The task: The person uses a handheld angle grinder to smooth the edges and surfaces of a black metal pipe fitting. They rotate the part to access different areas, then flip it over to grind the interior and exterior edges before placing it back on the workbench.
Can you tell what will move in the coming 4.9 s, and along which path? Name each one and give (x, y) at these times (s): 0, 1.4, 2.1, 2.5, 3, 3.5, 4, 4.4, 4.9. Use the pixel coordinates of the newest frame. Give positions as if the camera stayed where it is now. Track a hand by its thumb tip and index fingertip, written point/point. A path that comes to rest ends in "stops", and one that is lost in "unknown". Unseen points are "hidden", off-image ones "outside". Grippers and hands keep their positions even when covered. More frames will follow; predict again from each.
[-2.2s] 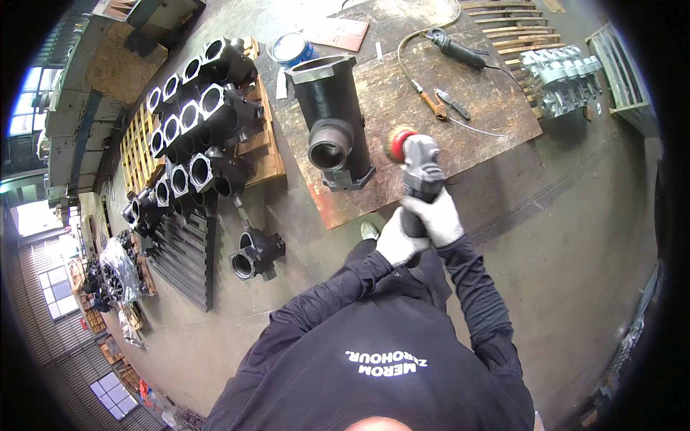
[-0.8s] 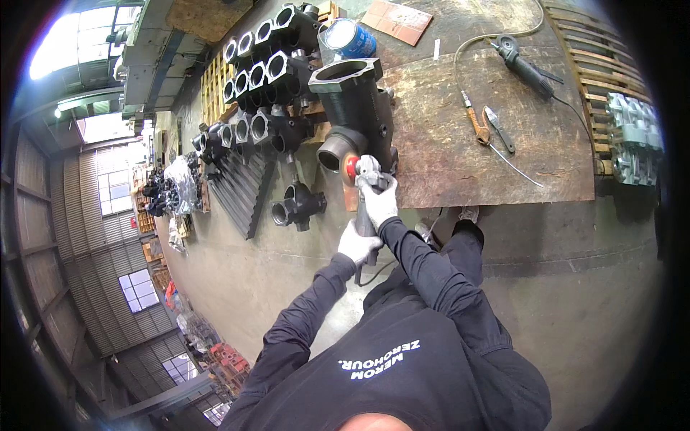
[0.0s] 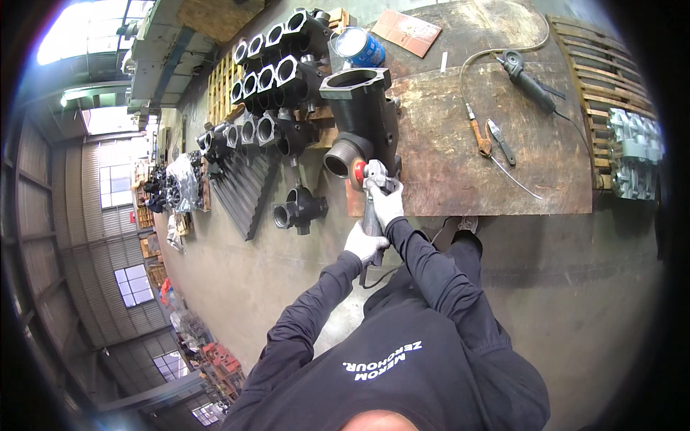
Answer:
angle grinder with red wire brush: (375, 186) (379, 181) (376, 173) (374, 164) (373, 162) (376, 166) (365, 156) (367, 155) (369, 165)
left hand: (386, 242)/(373, 226) (396, 233)/(390, 222) (398, 214)/(389, 206) (402, 207)/(392, 198) (402, 202)/(391, 195) (405, 209)/(395, 200) (397, 189)/(393, 184) (398, 184)/(400, 182) (385, 202)/(389, 209)
right hand: (365, 181)/(386, 177) (363, 182)/(389, 169) (361, 163)/(387, 153) (358, 157)/(384, 145) (357, 157)/(382, 144) (362, 162)/(387, 147) (345, 155)/(373, 134) (349, 156)/(380, 131) (348, 156)/(396, 129)

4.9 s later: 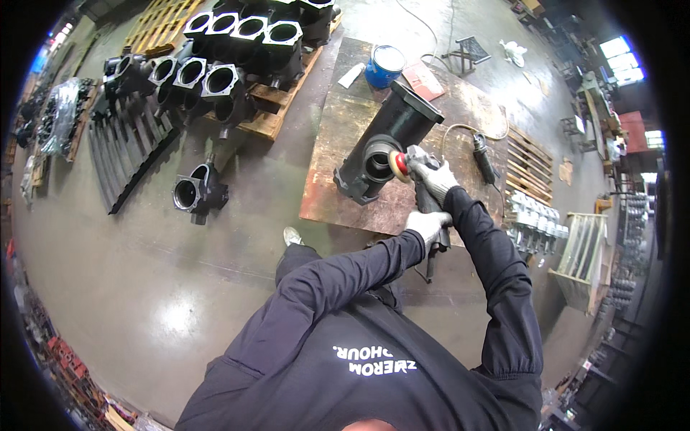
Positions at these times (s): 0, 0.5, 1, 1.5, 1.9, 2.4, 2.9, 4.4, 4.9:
angle grinder with red wire brush: (424, 181) (441, 185) (428, 184) (431, 195) (420, 190) (418, 189) (424, 184) (387, 156) (394, 167)
left hand: (448, 217)/(445, 224) (437, 239)/(429, 225) (423, 229)/(416, 224) (438, 237)/(432, 236) (441, 224)/(435, 224) (440, 224)/(434, 227) (448, 215)/(443, 221) (393, 176)/(397, 185) (397, 192)/(399, 200)
right hand: (409, 164)/(437, 159) (435, 171)/(453, 181) (418, 166)/(447, 185) (425, 174)/(445, 188) (414, 168)/(422, 172) (410, 172)/(420, 176) (413, 163)/(424, 171) (371, 145)/(416, 147) (380, 157)/(425, 159)

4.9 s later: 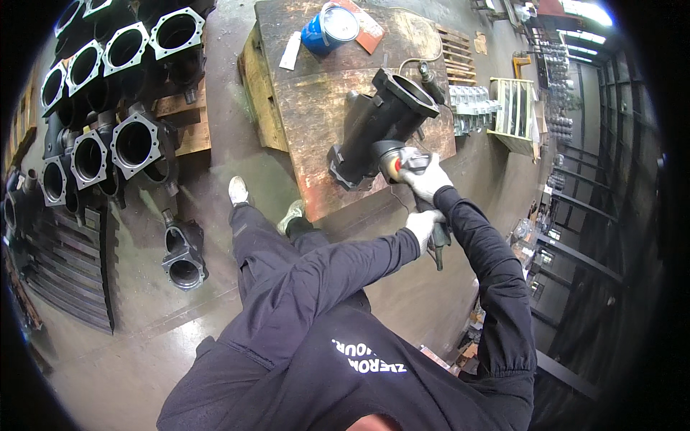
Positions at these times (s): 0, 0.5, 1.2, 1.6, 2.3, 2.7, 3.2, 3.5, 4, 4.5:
angle grinder with red wire brush: (420, 181) (426, 189) (434, 183) (433, 183) (379, 200) (370, 209) (354, 196) (357, 197) (361, 210) (356, 187)
left hand: (443, 215)/(444, 218) (442, 227)/(441, 224) (452, 218)/(449, 220) (449, 209)/(447, 216) (385, 241)/(386, 240) (356, 254)/(352, 236) (329, 227)/(319, 201) (330, 230)/(319, 204) (335, 244)/(324, 219) (332, 223)/(321, 196)
right hand: (402, 173)/(431, 153) (408, 182)/(435, 164) (417, 171)/(446, 163) (417, 166)/(447, 168) (367, 189)/(399, 177) (365, 194)/(393, 198) (355, 183)/(366, 199) (359, 185)/(368, 201) (361, 197)/(373, 212) (352, 177)/(367, 191)

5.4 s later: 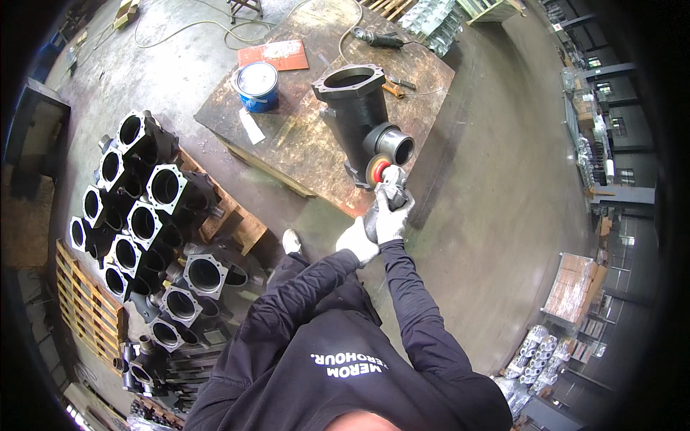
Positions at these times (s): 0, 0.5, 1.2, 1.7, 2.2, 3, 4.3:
angle grinder with red wire brush: (388, 197) (382, 182) (385, 178) (374, 169) (386, 186) (379, 178) (386, 171)
left hand: (382, 241)/(363, 223) (379, 228)/(358, 213) (377, 226)/(358, 210) (372, 214)/(351, 199) (376, 230)/(358, 211) (374, 224)/(353, 206) (378, 216)/(357, 202)
right hand: (379, 192)/(404, 191) (372, 176)/(398, 177) (373, 176)/(399, 174) (366, 165)/(390, 163) (376, 181)/(401, 177) (372, 173)/(396, 171) (376, 167)/(397, 165)

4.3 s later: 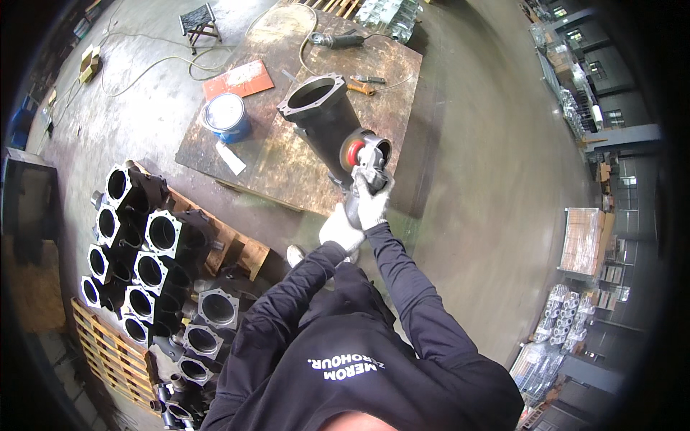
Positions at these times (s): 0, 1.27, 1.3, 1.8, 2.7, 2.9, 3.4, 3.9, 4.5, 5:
angle grinder with red wire brush: (368, 178) (380, 171) (382, 171) (379, 173) (434, 208) (459, 198) (497, 166) (492, 130) (462, 91) (463, 87)
black metal pipe fitting: (331, 128) (331, 128) (331, 128) (331, 128) (331, 128) (331, 128) (331, 128) (324, 145) (317, 158) (322, 149)
left hand: (368, 224)/(346, 213) (382, 220)/(362, 203) (382, 220)/(361, 203) (376, 219)/(352, 199) (407, 240)/(388, 221) (337, 234)/(324, 235) (294, 176)/(290, 185) (276, 113)/(255, 115) (261, 147)/(260, 151) (282, 131)/(266, 126)
right hand: (356, 176)/(378, 169) (371, 175)/(395, 169) (373, 174)/(396, 169) (369, 166)/(396, 167) (430, 198)/(448, 193) (459, 187)/(468, 183) (498, 155)/(503, 153) (492, 118)/(496, 119) (457, 81)/(461, 79) (456, 77)/(461, 76)

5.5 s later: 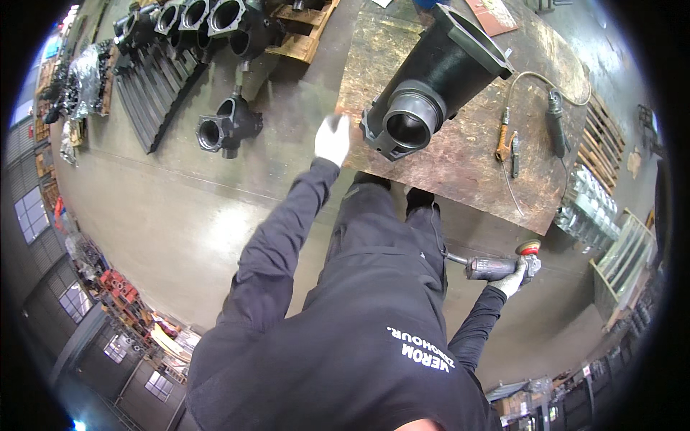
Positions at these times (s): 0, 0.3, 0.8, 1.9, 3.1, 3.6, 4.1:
angle grinder with red wire brush: (507, 267) (507, 259) (499, 262) (496, 272) (488, 273) (519, 253) (529, 207)
black metal pipe fitting: (433, 84) (433, 84) (433, 84) (417, 98) (446, 106) (455, 111) (455, 111)
left hand: (346, 119)/(343, 118) (345, 152)/(347, 152) (377, 54)/(376, 56) (395, 65)/(395, 48) (462, 58)/(479, 62) (487, 92)/(500, 56) (496, 263)/(493, 224)
right hand: (521, 256)/(521, 260) (523, 247)/(521, 249) (513, 249)/(512, 254) (510, 265)/(510, 267) (503, 267)/(504, 271) (520, 242)/(544, 249) (511, 218)/(559, 205)

